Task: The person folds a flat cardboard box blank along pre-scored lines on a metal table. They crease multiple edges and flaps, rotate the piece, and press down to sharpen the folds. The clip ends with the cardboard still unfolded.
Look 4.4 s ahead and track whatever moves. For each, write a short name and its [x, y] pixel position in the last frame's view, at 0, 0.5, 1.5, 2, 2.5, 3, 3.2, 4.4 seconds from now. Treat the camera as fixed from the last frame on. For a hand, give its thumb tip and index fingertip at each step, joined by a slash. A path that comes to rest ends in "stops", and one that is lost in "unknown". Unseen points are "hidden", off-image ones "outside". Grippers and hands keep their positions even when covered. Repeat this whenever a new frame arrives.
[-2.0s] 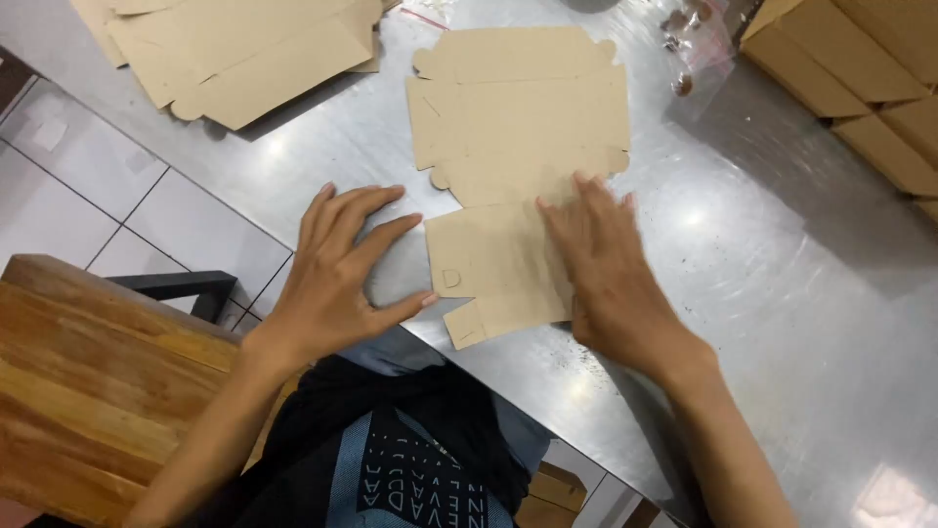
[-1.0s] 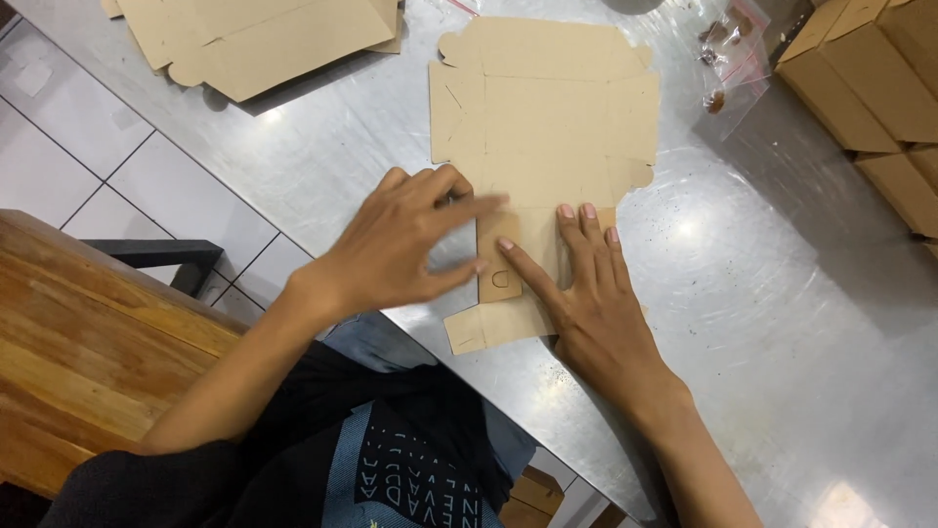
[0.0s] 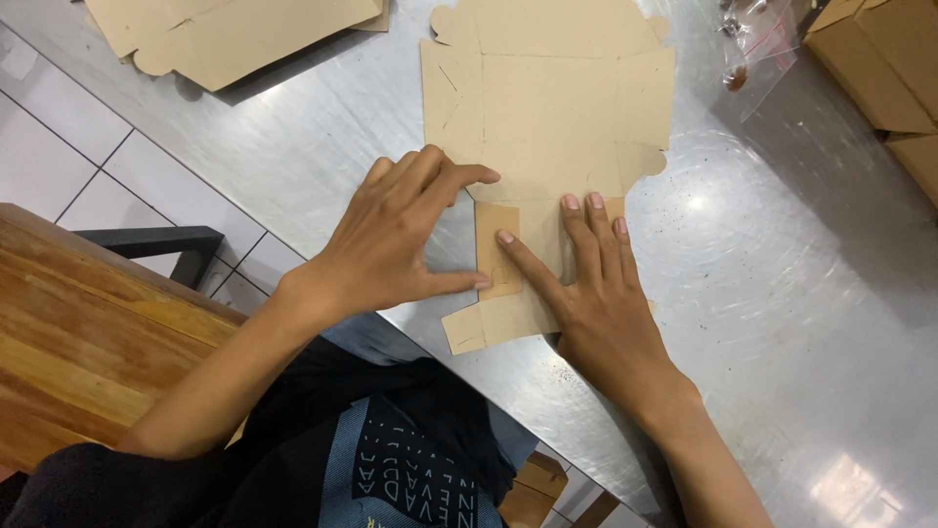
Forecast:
flat cardboard box blank: [548, 166] [548, 168] [552, 166] [550, 165] [552, 162] [552, 164] [551, 164] [561, 181]
left hand: [490, 284]/[488, 183] [493, 263]/[495, 171] [494, 295]/[504, 176] [489, 235]/[500, 166] [498, 248]/[505, 168] [498, 301]/[512, 178] [496, 294]/[510, 177] [485, 262]/[505, 187]
right hand: [593, 306]/[506, 238] [590, 315]/[509, 237] [577, 303]/[510, 237] [580, 305]/[512, 234] [582, 306]/[513, 234] [575, 298]/[514, 233] [577, 299]/[514, 233] [654, 279]/[601, 246]

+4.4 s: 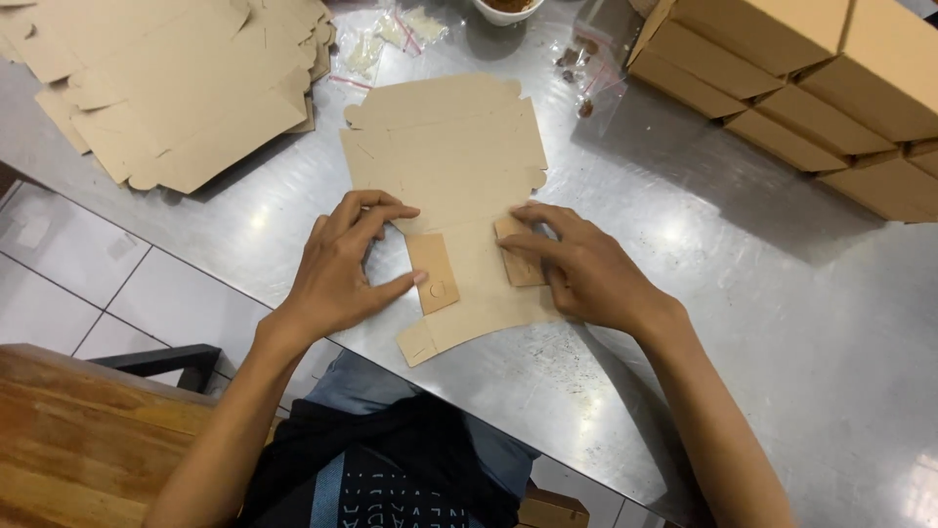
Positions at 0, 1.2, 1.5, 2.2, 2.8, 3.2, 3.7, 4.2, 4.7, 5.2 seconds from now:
flat cardboard box blank: [457, 202] [473, 279] [459, 302] [455, 277] [455, 258] [459, 258] [458, 262] stops
left hand: [415, 279]/[414, 216] [398, 329]/[380, 313] [340, 277]/[315, 211] [489, 221]/[505, 182] [522, 229]/[522, 188] [517, 229]/[517, 190] stops
right hand: [556, 264]/[506, 247] [593, 273]/[598, 256] [629, 258]/[607, 235] [552, 240]/[570, 258] [521, 246]/[534, 206] [512, 250]/[553, 151] [537, 199]/[558, 153] [512, 260]/[560, 144] [519, 232]/[558, 145] [537, 197]/[558, 147]

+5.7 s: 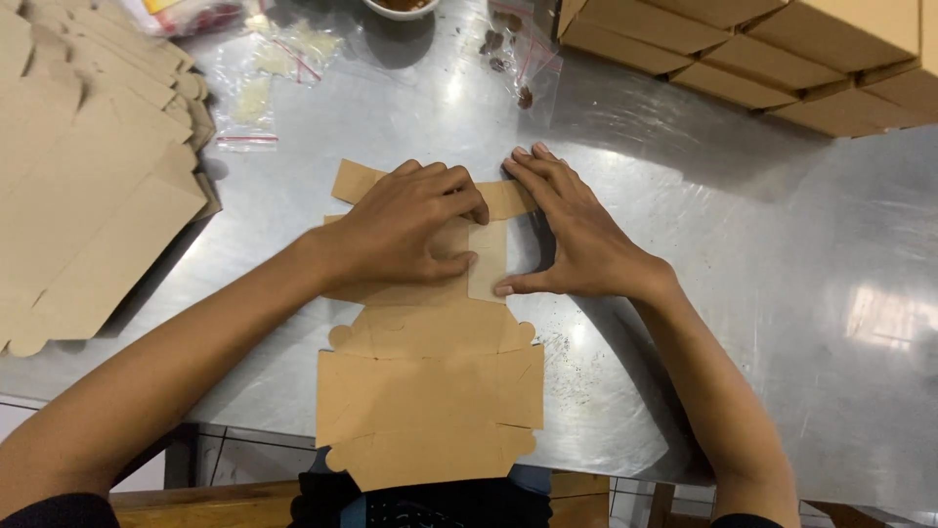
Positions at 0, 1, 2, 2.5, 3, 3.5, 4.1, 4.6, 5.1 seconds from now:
left hand: [472, 261]/[477, 224] [304, 296]/[332, 225] [362, 233]/[370, 178] [360, 253]/[365, 173] [367, 302]/[381, 181] [369, 248]/[371, 169] [365, 259]/[371, 175] [362, 270]/[376, 177] [355, 184]/[349, 191]
right hand: [498, 297]/[505, 162] [495, 230]/[487, 165] [491, 271]/[393, 253] [494, 272]/[399, 250] [496, 273]/[400, 251] [490, 270]/[400, 251] [564, 264]/[535, 243] [525, 335]/[535, 300] [502, 286]/[523, 262]

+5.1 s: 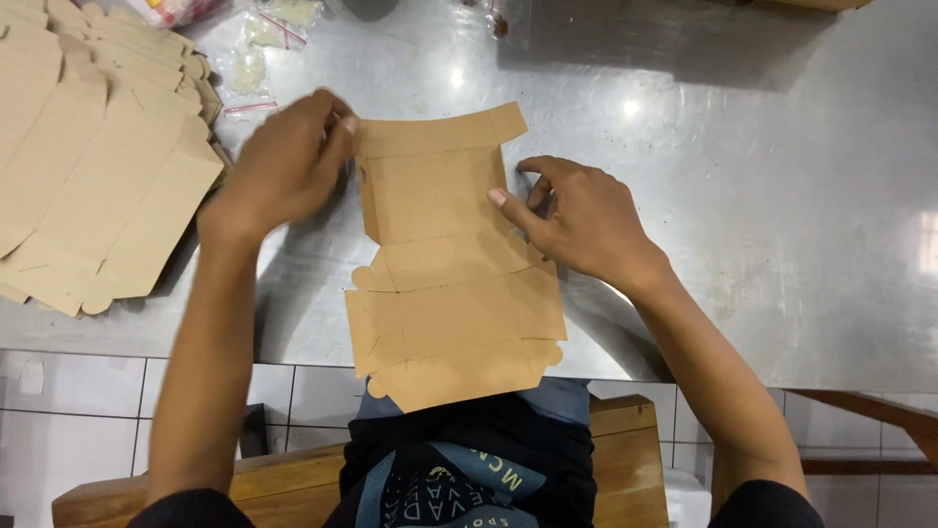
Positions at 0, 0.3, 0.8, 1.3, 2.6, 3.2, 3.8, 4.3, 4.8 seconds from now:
flat cardboard box blank: [451, 258] [447, 252] [415, 112] [431, 223] [422, 217] stops
left hand: [347, 122]/[345, 135] [374, 234]/[355, 186] [268, 236]/[291, 274] [421, 320]/[450, 279] [467, 187]/[442, 72] [466, 193]/[446, 79] stops
right hand: [497, 197]/[519, 181] [525, 191]/[512, 173] outside/[647, 3] [520, 242]/[505, 202] [475, 201]/[452, 83] [464, 174]/[460, 66] [476, 192]/[459, 73] [471, 182]/[461, 70] [467, 170]/[462, 71]

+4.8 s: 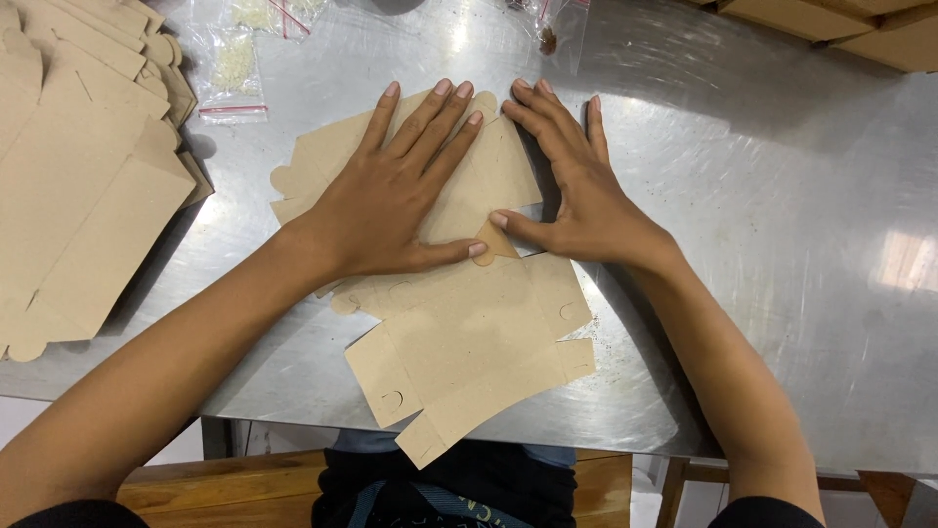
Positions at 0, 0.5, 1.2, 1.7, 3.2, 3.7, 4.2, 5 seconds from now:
left hand: [491, 249]/[485, 115] [487, 249]/[483, 116] [333, 344]/[432, 162] [374, 309]/[425, 148] [390, 291]/[418, 122] [392, 319]/[422, 125] [378, 278]/[415, 119] [391, 319]/[420, 123]
right hand: [493, 219]/[502, 103] [508, 259]/[504, 104] [481, 217]/[493, 102] [466, 219]/[456, 144] [400, 299]/[380, 276] [406, 302]/[379, 280] stops

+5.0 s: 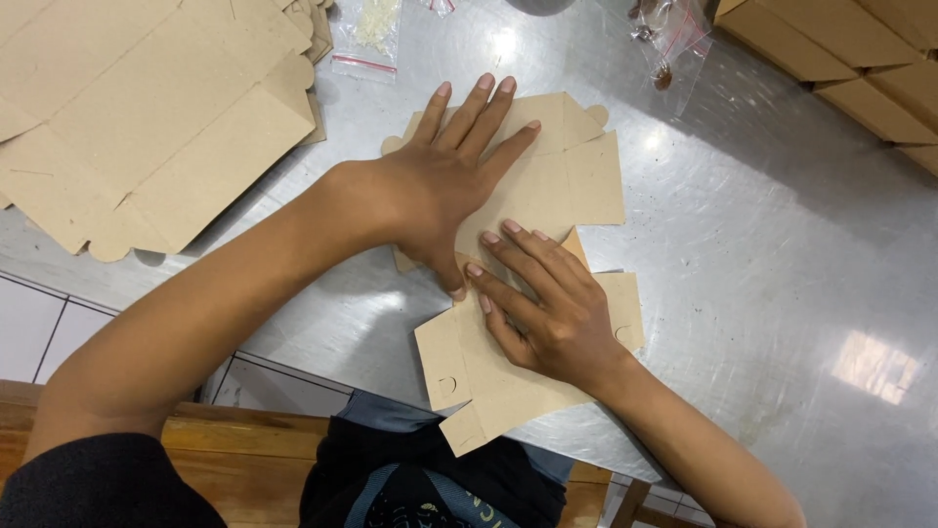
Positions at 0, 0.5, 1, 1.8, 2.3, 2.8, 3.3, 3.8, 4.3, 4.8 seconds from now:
flat cardboard box blank: [511, 265] [512, 265] [510, 265] [516, 268] [533, 281] [613, 231] [630, 293] [583, 288] [579, 272] [570, 264]
left hand: [450, 304]/[533, 123] [449, 269]/[530, 128] [450, 295]/[532, 120] [452, 269]/[528, 113] [488, 325]/[461, 283] [480, 239]/[492, 229] [486, 291]/[511, 305] [563, 292]/[585, 272] [614, 293]/[632, 262] [612, 297]/[610, 271]
right hand: [483, 289]/[471, 270] [485, 287]/[470, 270] [486, 288]/[471, 271] [497, 290]/[481, 281] [597, 248]/[592, 228] [748, 225]/[754, 188] [776, 255]/[788, 244] [692, 279]/[661, 257] [649, 270]/[628, 222] [630, 291]/[647, 161]

